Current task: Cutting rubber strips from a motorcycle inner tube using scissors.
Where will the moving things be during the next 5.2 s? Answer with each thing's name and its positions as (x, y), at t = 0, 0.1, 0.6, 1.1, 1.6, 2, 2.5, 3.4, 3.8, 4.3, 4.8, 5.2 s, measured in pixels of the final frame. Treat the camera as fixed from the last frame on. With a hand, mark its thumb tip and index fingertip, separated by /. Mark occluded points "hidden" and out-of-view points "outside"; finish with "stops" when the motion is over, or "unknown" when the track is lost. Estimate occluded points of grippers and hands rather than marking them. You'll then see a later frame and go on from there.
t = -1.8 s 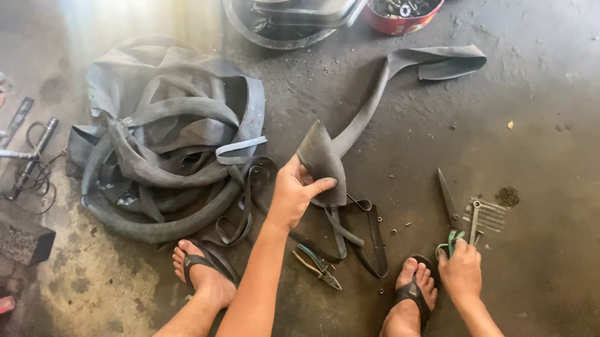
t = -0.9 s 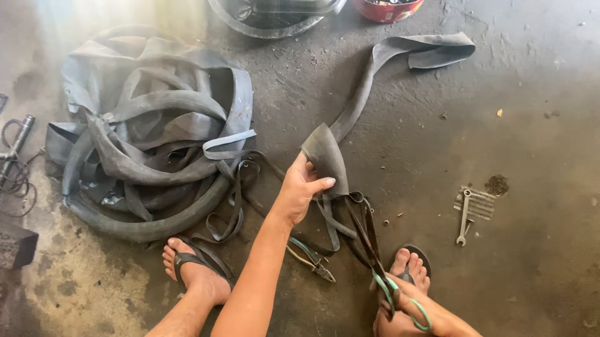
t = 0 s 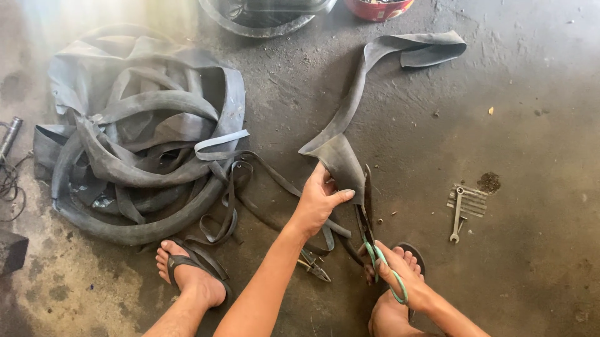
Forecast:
green-handled scissors: (368, 236) (368, 236) (369, 236) (371, 238) (371, 237) (371, 237) (372, 237) (376, 240) (376, 240) (372, 240) (381, 239) (382, 238)
long flat piece of gray inner tube rubber: (339, 124) (339, 123) (339, 123) (340, 123) (341, 123) (340, 127) (339, 127) (346, 135) (346, 135) (339, 131) (347, 140) (347, 141)
left hand: (353, 193)/(344, 155) (353, 193)/(344, 155) (354, 194)/(345, 156) (354, 194)/(344, 155) (353, 195)/(343, 154) (359, 213)/(357, 169) (358, 212)/(356, 168) (364, 211)/(359, 167) (364, 211)/(358, 165) (358, 205)/(352, 154) (374, 213)/(362, 163) (373, 211)/(360, 159)
right hand: (378, 264)/(364, 254) (380, 264)/(375, 242) (378, 264)/(375, 246) (370, 263)/(380, 264) (369, 263)/(377, 267) (371, 264)/(379, 250) (367, 260)/(377, 269) (377, 269)/(381, 255) (376, 266)/(387, 268) (373, 274)/(380, 252) (378, 265)/(385, 255) (378, 262)/(388, 266)

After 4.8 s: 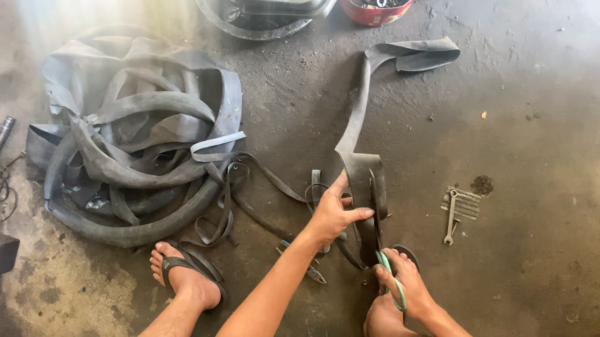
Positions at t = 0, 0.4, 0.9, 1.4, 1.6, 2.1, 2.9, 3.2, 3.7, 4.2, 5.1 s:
green-handled scissors: (379, 242) (379, 241) (372, 256) (369, 249) (364, 248) (368, 244) (370, 246) (366, 248) (368, 242) stops
long flat piece of gray inner tube rubber: (348, 143) (348, 143) (355, 157) (330, 161) (333, 166) (339, 169) (339, 169) (334, 165) (342, 169) (343, 169) (346, 173)
left hand: (373, 216)/(361, 166) (372, 213)/(360, 162) (338, 204)/(353, 177) (343, 205)/(340, 164) (347, 214)/(347, 174) (357, 220)/(358, 181) (353, 219)/(353, 181) (344, 203)/(343, 167) (360, 218)/(357, 172) (359, 217)/(351, 169) (360, 214)/(357, 176)
right hand: (375, 268)/(381, 258) (374, 265)/(384, 269) (372, 287)/(380, 274) (373, 284)/(377, 265) (379, 283)/(377, 260) (380, 275)/(381, 252) (369, 273)/(384, 273) (369, 277)/(374, 259) (370, 268)/(376, 265) (370, 268)/(382, 271) (370, 266)/(376, 268)

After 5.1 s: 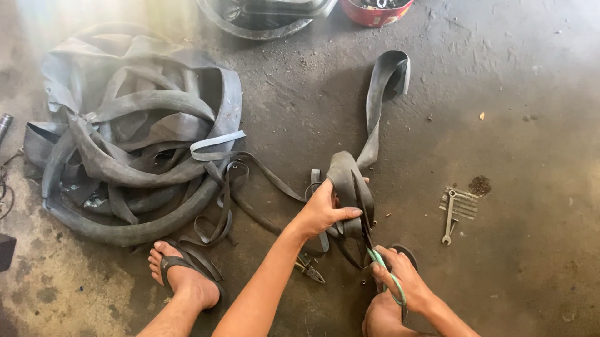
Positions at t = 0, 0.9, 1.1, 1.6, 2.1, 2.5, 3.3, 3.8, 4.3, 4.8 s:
long flat piece of gray inner tube rubber: (346, 172) (337, 163) (343, 165) (347, 167) (348, 167) (346, 167) (348, 171) (346, 169) (341, 167) (346, 174)
left hand: (361, 213)/(358, 176) (342, 194)/(338, 156) (359, 211)/(346, 156) (363, 211)/(348, 156) (365, 212)/(348, 158) (361, 211)/(347, 159) (362, 215)/(354, 160) (359, 212)/(348, 159) (345, 193)/(341, 159) (362, 217)/(354, 161)
right hand: (370, 265)/(376, 267) (369, 275)/(382, 269) (375, 271)/(378, 245) (372, 265)/(375, 250) (369, 261)/(380, 264) (369, 261)/(382, 263) (372, 267)/(378, 262) (369, 262)/(378, 268) (366, 272)/(377, 264) (369, 266)/(376, 262)

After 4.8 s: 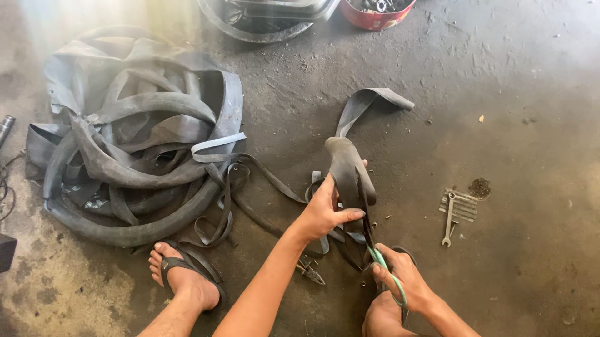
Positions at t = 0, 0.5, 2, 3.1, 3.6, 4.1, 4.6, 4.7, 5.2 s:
long flat piece of gray inner tube rubber: (348, 173) (345, 173) (348, 173) (352, 176) (341, 173) (349, 184) (349, 186) (349, 186) (346, 182)
left hand: (363, 217)/(356, 160) (360, 215)/(352, 160) (359, 199)/(355, 168) (366, 215)/(359, 160) (358, 202)/(351, 160) (366, 222)/(368, 175) (363, 224)/(369, 182) (363, 224)/(369, 181) (341, 190)/(346, 170)
right hand: (371, 266)/(377, 261) (369, 263)/(382, 265) (372, 264)/(387, 267) (374, 266)/(384, 272) (374, 274)/(377, 259) (377, 272)/(381, 253) (376, 271)/(387, 265) stops

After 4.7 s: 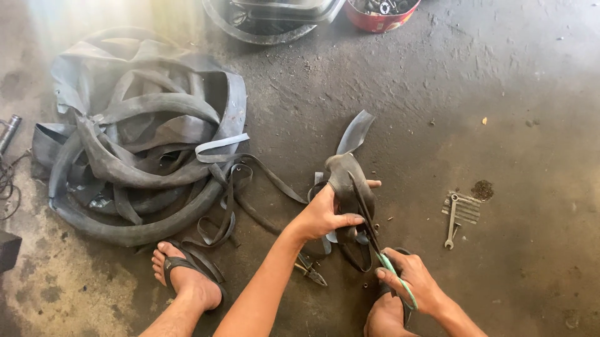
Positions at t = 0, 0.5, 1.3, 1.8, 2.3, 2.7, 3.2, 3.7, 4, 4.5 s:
left hand: (363, 224)/(369, 180) (341, 190)/(346, 170) (357, 215)/(361, 174) (356, 211)/(359, 177) (356, 208)/(355, 168) (359, 211)/(357, 166) (357, 210)/(357, 170) (357, 207)/(351, 167) (364, 216)/(359, 168) (361, 215)/(359, 169)
right hand: (375, 270)/(387, 268) (376, 273)/(387, 268) (377, 273)/(379, 256) (373, 271)/(386, 271) (379, 276)/(382, 252) (374, 273)/(377, 257) (373, 272)/(387, 273) (374, 274)/(377, 262) (376, 270)/(378, 263) (374, 267)/(388, 274)

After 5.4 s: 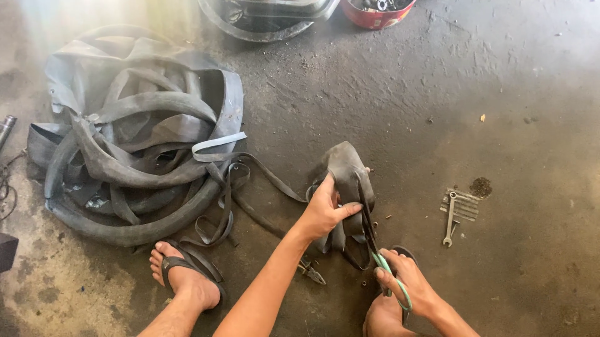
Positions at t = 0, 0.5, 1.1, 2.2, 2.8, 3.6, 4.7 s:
left hand: (361, 206)/(354, 166) (361, 206)/(355, 168) (355, 199)/(350, 157) (333, 183)/(337, 169) (352, 204)/(349, 169) (344, 193)/(340, 165) (354, 213)/(344, 160)

